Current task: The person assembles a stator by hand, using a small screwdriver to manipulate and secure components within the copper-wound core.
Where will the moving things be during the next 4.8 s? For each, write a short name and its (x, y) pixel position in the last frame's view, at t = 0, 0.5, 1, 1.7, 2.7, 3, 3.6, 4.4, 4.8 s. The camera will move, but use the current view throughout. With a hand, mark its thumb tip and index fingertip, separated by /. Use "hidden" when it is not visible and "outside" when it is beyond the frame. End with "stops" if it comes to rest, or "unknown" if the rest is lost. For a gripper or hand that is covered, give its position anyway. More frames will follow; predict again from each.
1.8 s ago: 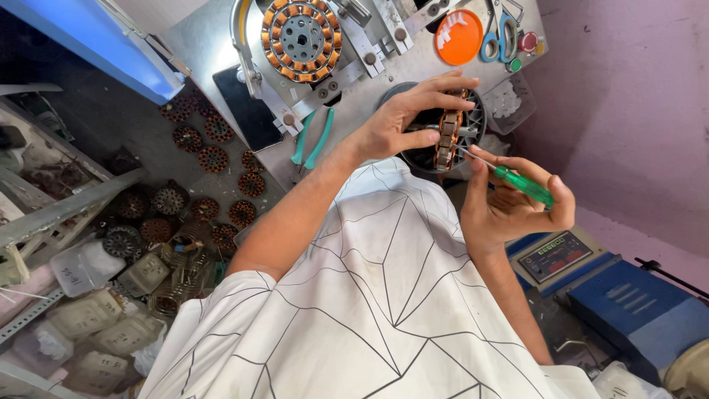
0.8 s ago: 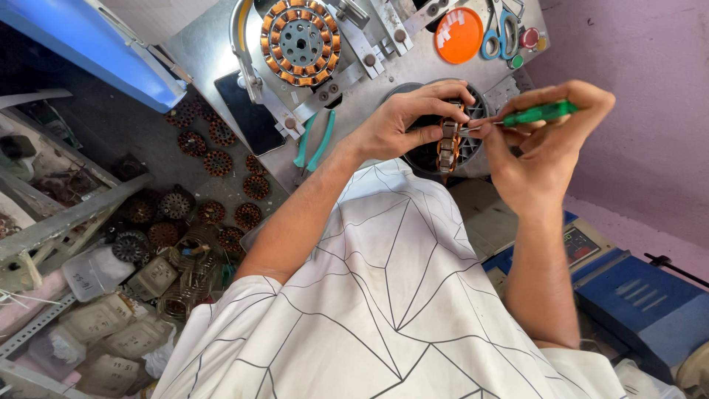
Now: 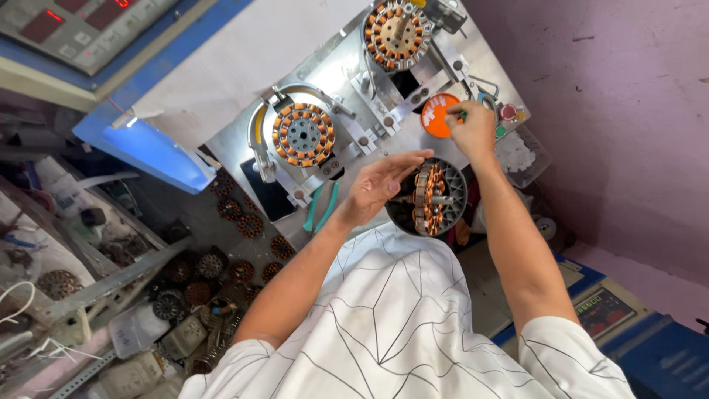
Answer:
copper-wound stator with shaft: (428, 198) (428, 198) (428, 198) (428, 198) (413, 202) (412, 203) stops
green-handled screwdriver: (461, 115) (464, 109) (478, 218) (448, 252) (434, 237) (432, 229) (436, 222) (458, 199) (455, 201)
small white insulation piece: hidden hidden (440, 203) (415, 232) (416, 207) (413, 204) (413, 206) (422, 214) hidden
left hand: (398, 186)/(420, 162) (419, 157)/(419, 141) (428, 205)/(429, 199) (408, 233)/(406, 226) (405, 215)/(418, 194) (405, 206)/(415, 191) (405, 209)/(414, 194) (404, 224)/(418, 194) (404, 220)/(416, 189)
right hand: (447, 115)/(448, 105) (452, 107)/(458, 104) (450, 203)/(451, 197) (418, 235)/(423, 228) (418, 212)/(421, 210) (419, 210)/(417, 204) (418, 213)/(417, 205) (424, 212)/(426, 203) (423, 213)/(426, 203)

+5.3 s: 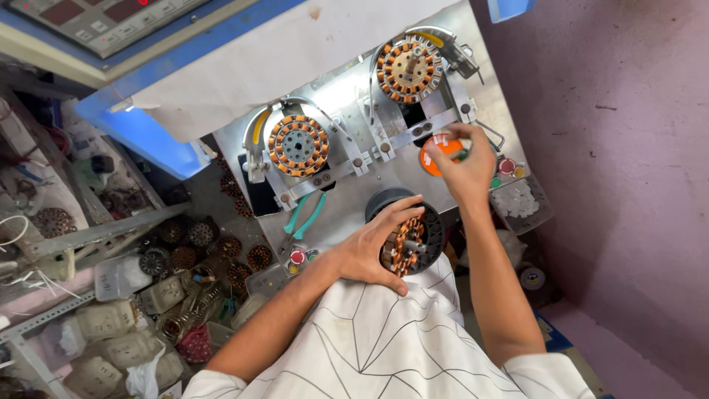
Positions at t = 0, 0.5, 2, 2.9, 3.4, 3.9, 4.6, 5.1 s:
copper-wound stator with shaft: (404, 243) (416, 234) (396, 241) (398, 240) (402, 227) stops
green-handled screwdriver: (459, 156) hidden (406, 283) (419, 229) (464, 177) (451, 136) (448, 297) (408, 306)
small white insulation piece: hidden hidden hidden hidden hidden hidden (413, 262) (387, 290)
left hand: (404, 296)/(421, 209) (420, 268)/(430, 204) (385, 248)/(403, 234) (390, 236)/(402, 226) (376, 260)/(397, 221) (489, 368)/(530, 338) (409, 268)/(409, 260) (383, 291)/(384, 291)
right hand: (430, 145)/(452, 127) (394, 111)/(443, 62) (400, 263)/(410, 293) (404, 228)/(423, 215) (460, 174)/(454, 168) (444, 134)/(451, 133) (421, 268)/(421, 264) (393, 289)/(395, 286)

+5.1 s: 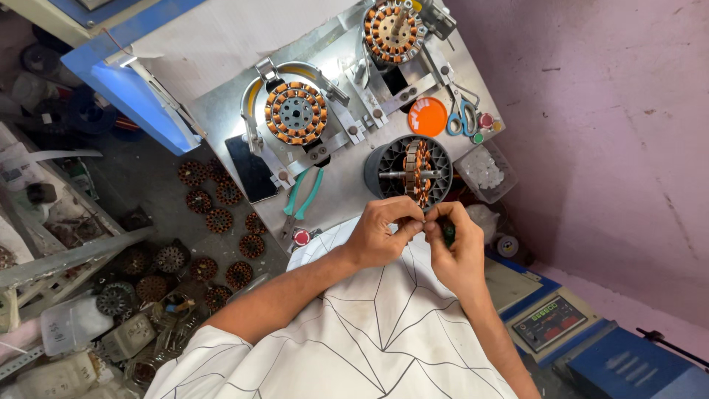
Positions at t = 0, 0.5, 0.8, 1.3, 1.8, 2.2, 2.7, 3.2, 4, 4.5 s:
copper-wound stator with shaft: (417, 172) (417, 172) (417, 172) (417, 188) stops
green-handled screwdriver: (448, 232) (448, 234) (448, 223) (440, 219) (440, 205) (441, 209) (445, 205) (448, 207) (436, 196) (461, 187)
small white insulation piece: (424, 222) (419, 216) (421, 193) (421, 187) (418, 181) (418, 183) stops
left hand: (421, 223)/(422, 222) (413, 218)/(415, 210) (409, 200)/(412, 176) (409, 192)/(420, 172) (408, 185)/(420, 172) (409, 185)/(418, 171) (408, 185)/(419, 170) (409, 186)/(420, 171) (411, 186)/(421, 171) (406, 193)/(421, 167)
right hand: (429, 220)/(432, 215) (422, 218)/(427, 212) (426, 196)/(430, 192) (422, 190)/(427, 188) (422, 187)/(424, 184) (422, 189)/(423, 183) (425, 189)/(424, 182) (426, 188)/(427, 184) (422, 193)/(423, 184) (427, 188)/(430, 181)

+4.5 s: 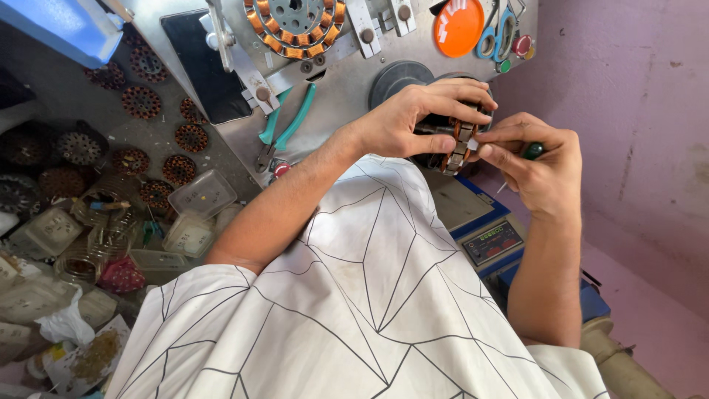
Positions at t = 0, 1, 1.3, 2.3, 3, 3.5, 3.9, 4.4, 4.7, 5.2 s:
copper-wound stator with shaft: (460, 142) (461, 140) (462, 142) (472, 144) stops
green-handled screwdriver: (526, 157) (510, 164) (538, 171) (559, 166) (516, 160) (497, 39) (522, 83) (575, 173) (538, 214) (499, 236)
small white insulation piece: hidden hidden hidden hidden hidden hidden hidden (543, 135) (517, 189) (466, 208)
left hand: (451, 151)/(485, 124) (456, 187)/(507, 95) (459, 174)/(513, 114) (466, 144)/(492, 130) (465, 143)/(490, 130) (475, 134)/(497, 108) (476, 121)/(491, 96) (535, 140)/(536, 127) (504, 191)/(512, 186) (457, 214)/(467, 204)
right hand: (478, 148)/(484, 139) (503, 150)/(529, 118) (552, 168)/(577, 164) (532, 155)/(599, 168) (499, 158)/(524, 154) (494, 26)/(499, 11) (489, 14)/(487, 9) (553, 139)/(570, 131) (518, 193)/(534, 190) (466, 213)/(475, 206)

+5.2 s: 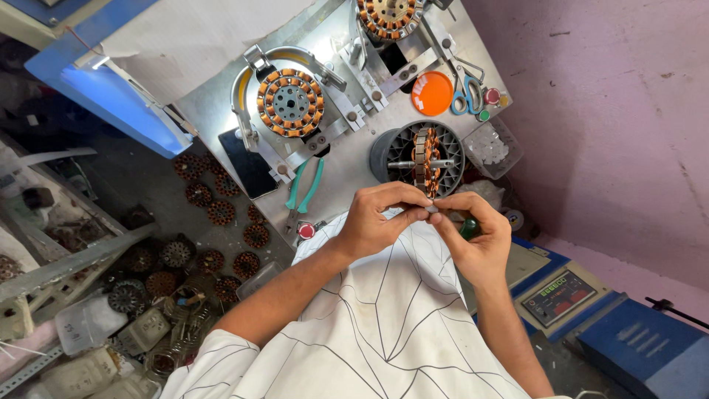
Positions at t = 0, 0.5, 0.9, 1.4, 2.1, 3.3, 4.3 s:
copper-wound stator with shaft: (425, 162) (424, 165) (425, 169) (424, 173) stops
green-handled screwdriver: (469, 228) (459, 198) (450, 199) (446, 189) (440, 180) (457, 172) (467, 171)
small white insulation piece: (431, 207) (431, 174) (428, 170) (426, 167) hidden (431, 175) (430, 177)
left hand: (423, 213)/(426, 201) (409, 176)/(418, 140) (416, 176)/(428, 155) (415, 171)/(428, 155) (419, 173)/(427, 157) (421, 177)/(430, 160) (418, 182)/(431, 157)
right hand: (435, 213)/(440, 206) (435, 177)/(440, 172) (431, 173)/(436, 170) (431, 176)/(430, 166) (427, 177)/(430, 168) (439, 180)/(438, 167) (437, 181)/(436, 170)

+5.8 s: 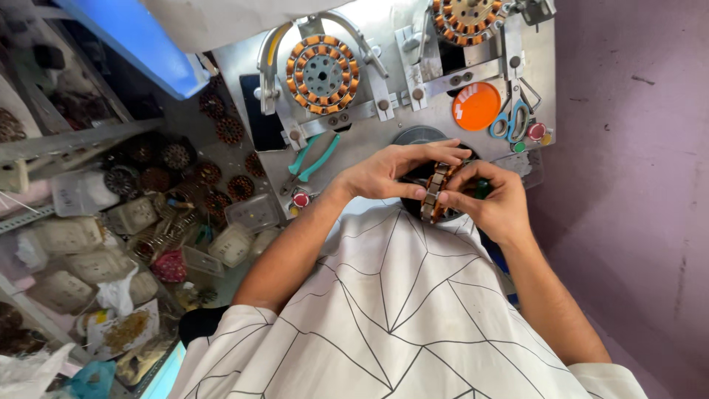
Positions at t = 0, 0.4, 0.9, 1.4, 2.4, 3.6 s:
copper-wound stator with shaft: (436, 188) (412, 196) (421, 196) (433, 185) (430, 183) (441, 191)
green-handled screwdriver: (481, 186) (463, 203) (514, 241) (478, 238) (493, 189) hidden
left hand: (426, 200)/(457, 162) (407, 206)/(434, 173) (426, 226)/(450, 160) (425, 190)/(454, 163) (426, 179)/(445, 170) (428, 235)/(468, 161)
right hand: (441, 197)/(453, 190) (430, 199)/(441, 194) (529, 245)/(552, 248) (461, 214)/(510, 252) (469, 178)/(518, 180) (468, 105)/(472, 104)

